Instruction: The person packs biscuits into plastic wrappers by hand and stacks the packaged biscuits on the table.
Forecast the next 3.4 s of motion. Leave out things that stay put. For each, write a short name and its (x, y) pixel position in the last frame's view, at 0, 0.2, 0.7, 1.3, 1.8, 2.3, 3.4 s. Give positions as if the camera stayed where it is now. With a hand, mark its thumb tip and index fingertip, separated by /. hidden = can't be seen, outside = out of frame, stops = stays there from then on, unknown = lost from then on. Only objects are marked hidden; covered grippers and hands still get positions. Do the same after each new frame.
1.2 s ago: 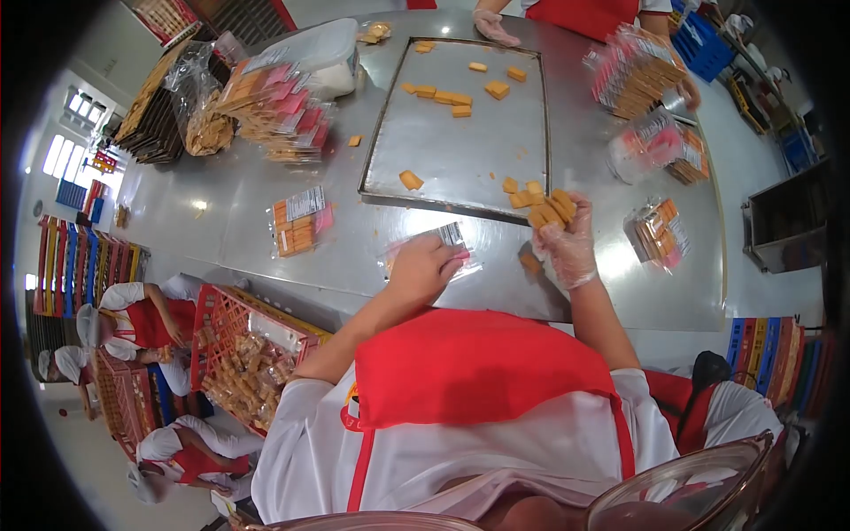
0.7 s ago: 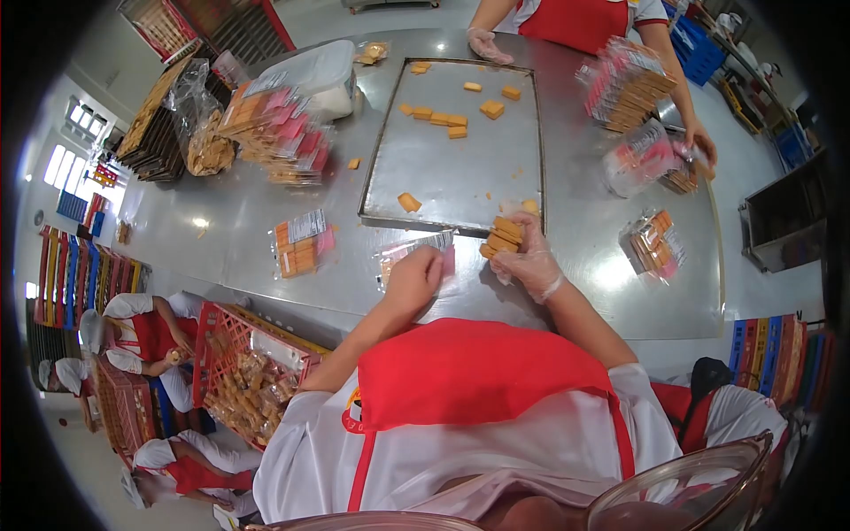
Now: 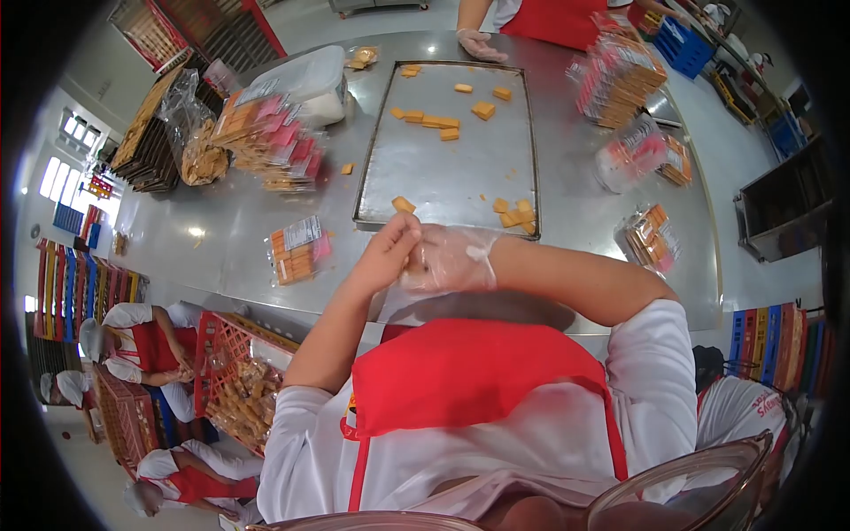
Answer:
clear printed plastic wrapper: (422, 259) (412, 242) (384, 194) (390, 186) (426, 239) (375, 227) (373, 217)
bunch of golden biscuits: (416, 264) (397, 244) (345, 187) (362, 200) (392, 253) (356, 247) (357, 241)
golden biscuit piece: (450, 134) (450, 134) (450, 134) (450, 134) (450, 134) (442, 136) (491, 123)
left hand: (420, 234)/(421, 236) (428, 222)/(427, 221) (347, 204)/(365, 180) (380, 219)/(400, 194) (396, 254)/(398, 238) (355, 246)/(357, 233) (353, 235)/(360, 225)
right hand: (422, 278)/(407, 271) (396, 260)/(384, 253) (371, 233)/(354, 192) (381, 207)/(365, 179) (421, 259)/(412, 245) (445, 133)/(448, 132) (495, 128)/(497, 115)

